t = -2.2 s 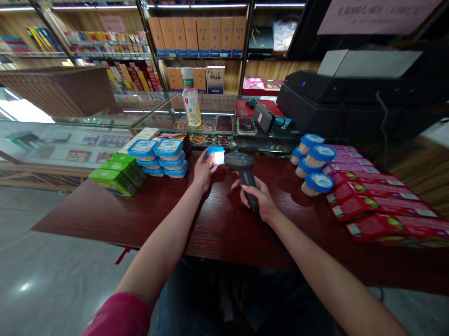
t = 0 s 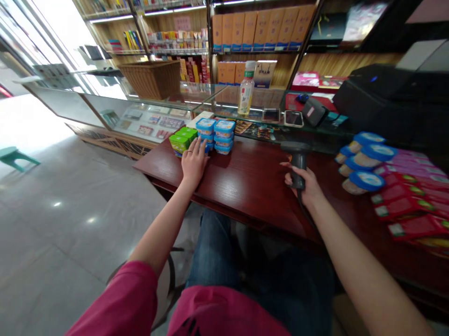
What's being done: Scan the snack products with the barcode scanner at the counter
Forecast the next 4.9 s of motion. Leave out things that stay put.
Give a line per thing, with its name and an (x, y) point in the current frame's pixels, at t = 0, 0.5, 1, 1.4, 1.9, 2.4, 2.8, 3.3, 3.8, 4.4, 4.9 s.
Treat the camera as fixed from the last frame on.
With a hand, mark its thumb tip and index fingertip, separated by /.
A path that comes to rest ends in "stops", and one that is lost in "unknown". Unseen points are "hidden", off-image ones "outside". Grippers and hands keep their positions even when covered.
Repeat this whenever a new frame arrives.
black barcode scanner: (298, 162) (397, 193) (403, 194) (337, 179) (304, 162) (300, 165) (306, 164) (292, 165) (268, 169) (361, 175) (405, 180)
blue-lidded snack cup: (363, 183) (363, 183) (357, 179) (276, 157) (264, 148) (264, 148) (265, 148) (211, 139) (197, 140) stops
left hand: (207, 157)/(209, 143) (322, 189)/(335, 163) (354, 189)/(360, 170) (275, 164)/(273, 151) (266, 146)/(262, 141) (263, 148)/(260, 140) (266, 153)/(263, 140) (213, 146)/(209, 133) (198, 143)/(194, 134) (283, 161)/(291, 138) (371, 161)/(391, 140)
right hand: (291, 168)/(290, 162) (360, 198)/(379, 193) (368, 199)/(386, 194) (327, 187)/(324, 178) (298, 170)/(292, 163) (295, 170)/(289, 165) (303, 169)/(295, 165) (286, 172)/(279, 167) (264, 176)/(259, 171) (342, 179)/(348, 177) (376, 183)/(385, 180)

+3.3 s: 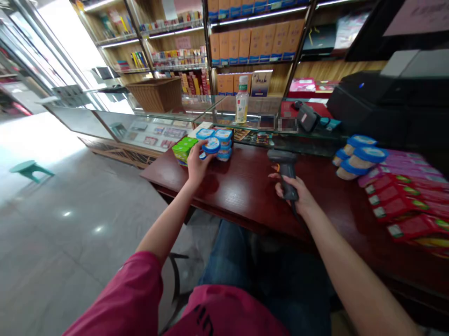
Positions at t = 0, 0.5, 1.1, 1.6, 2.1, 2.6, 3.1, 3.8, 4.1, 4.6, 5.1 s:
black barcode scanner: (287, 169) (264, 173) (355, 177) (400, 181) (367, 177) (282, 166) (285, 168) (247, 168) (242, 171) (248, 168) (321, 180)
blue-lidded snack cup: (211, 147) (199, 149) stops
blue-lidded snack cup: (368, 159) (368, 159) (368, 159) (371, 154) (310, 149) (253, 152) (257, 155) (203, 129) (195, 135) stops
left hand: (213, 154)/(209, 142) (199, 152)/(196, 144) (280, 166)/(286, 144) (367, 163)/(384, 143) (307, 150)/(306, 144) (252, 153)/(251, 146) (254, 155)/(255, 149) (200, 135)/(203, 124) (192, 138)/(196, 127) (197, 140)/(199, 126) (276, 166)/(287, 152)
right hand: (282, 176)/(275, 172) (261, 180)/(257, 176) (337, 182)/(343, 179) (372, 184)/(382, 182) (357, 183)/(351, 182) (282, 169)/(280, 172) (280, 171)/(278, 172) (243, 172)/(245, 174) (238, 175)/(240, 176) (247, 177)/(244, 172) (301, 194)/(311, 176)

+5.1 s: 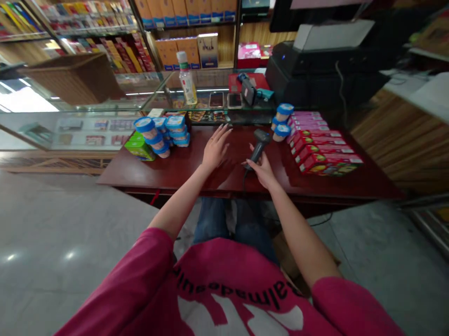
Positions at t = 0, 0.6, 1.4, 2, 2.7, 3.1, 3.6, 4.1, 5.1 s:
black barcode scanner: (259, 147) (288, 150) (256, 145) (247, 147) (238, 130) (233, 133) (232, 136) (268, 129) (291, 133)
blue-lidded snack cup: (281, 133) (283, 132) (230, 135) (224, 135) (207, 138) (182, 146) (177, 148) stops
blue-lidded snack cup: (284, 113) (284, 113) (284, 113) (284, 113) (284, 113) (284, 113) (284, 113) (284, 113) (264, 115)
left hand: (227, 143)/(233, 129) (281, 137)/(284, 123) (228, 136)/(227, 131) (221, 137)/(221, 131) (206, 143)/(205, 135) (182, 153)/(184, 145) (178, 153)/(179, 144) (233, 140)/(235, 126) (265, 116)/(259, 110)
right hand: (247, 160)/(253, 145) (272, 160)/(283, 150) (253, 155)/(253, 151) (243, 158)/(245, 155) (233, 139)/(234, 135) (228, 145)/(229, 139) (228, 147)/(229, 141) (258, 144)/(269, 132) (272, 144)/(284, 134)

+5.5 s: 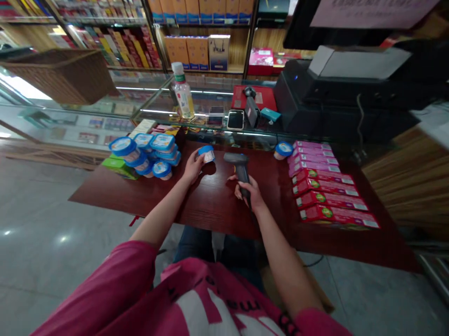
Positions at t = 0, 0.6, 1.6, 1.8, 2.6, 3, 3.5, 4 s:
black barcode scanner: (241, 168) (226, 165) (224, 167) (226, 168) (226, 169) (244, 169) (286, 174) (290, 175)
blue-lidded snack cup: (206, 154) (208, 154) (154, 164) stops
left hand: (205, 152)/(204, 149) (205, 154)/(205, 146) (158, 169)/(150, 162) (159, 169)/(151, 161) (163, 169)/(150, 161) (206, 173)/(197, 157) (274, 163)/(273, 140) (278, 160)/(274, 145)
right hand: (238, 182)/(236, 178) (222, 178)/(224, 178) (221, 180)/(221, 178) (224, 180)/(223, 179) (226, 180)/(224, 178) (242, 177)/(240, 174) (277, 182)/(282, 179) (279, 181)/(286, 178)

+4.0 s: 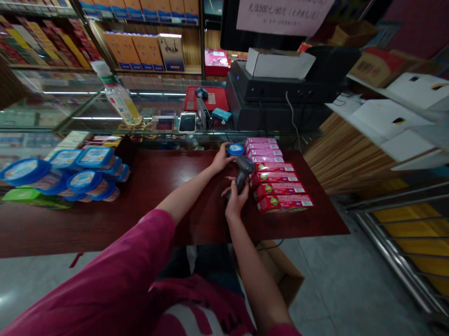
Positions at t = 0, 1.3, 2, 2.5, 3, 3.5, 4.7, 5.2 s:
black barcode scanner: (243, 173) (175, 188) (176, 188) (148, 189) (159, 192) (244, 199) (209, 196) (206, 189)
blue-lidded snack cup: (235, 150) (159, 170) (139, 185) (67, 177) (69, 177) (65, 176) stops
red snack box: (285, 203) (285, 203) (285, 203) (285, 203) (285, 203) (285, 203) (178, 168) (177, 168)
left hand: (235, 158)/(231, 144) (156, 168)/(159, 162) (143, 191)/(133, 180) (73, 184)/(56, 174) (76, 180)/(55, 174) (191, 185)/(182, 168) (160, 180)/(167, 166) (159, 177)/(165, 165)
right hand: (233, 180)/(241, 176) (174, 204)/(176, 198) (174, 201)/(176, 196) (147, 199)/(150, 195) (157, 202)/(161, 197) (232, 213)/(237, 203) (205, 210)/(210, 208) (199, 203)/(205, 199)

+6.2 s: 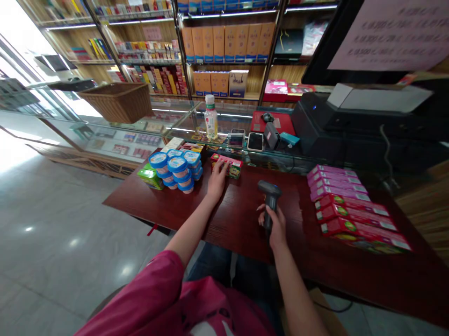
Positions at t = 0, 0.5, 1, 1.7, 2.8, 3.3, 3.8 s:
black barcode scanner: (270, 199) (267, 198) (292, 210) (396, 290) (269, 196) (277, 197) (275, 198)
red snack box: (227, 166) (223, 156) stops
red snack box: (364, 234) (364, 234) (364, 234) (362, 238) (245, 173) (237, 175) (224, 166)
left hand: (222, 175)/(229, 162) (219, 167)/(226, 151) (237, 179)/(243, 165) (326, 232)/(347, 223) (230, 180)/(237, 172) (220, 174)/(226, 166) (225, 174)/(231, 163)
right hand: (266, 205)/(264, 204) (263, 206)/(262, 206) (286, 218)/(284, 217) (377, 286)/(382, 283) (262, 204)/(264, 198) (269, 204)/(271, 199) (268, 204)/(269, 201)

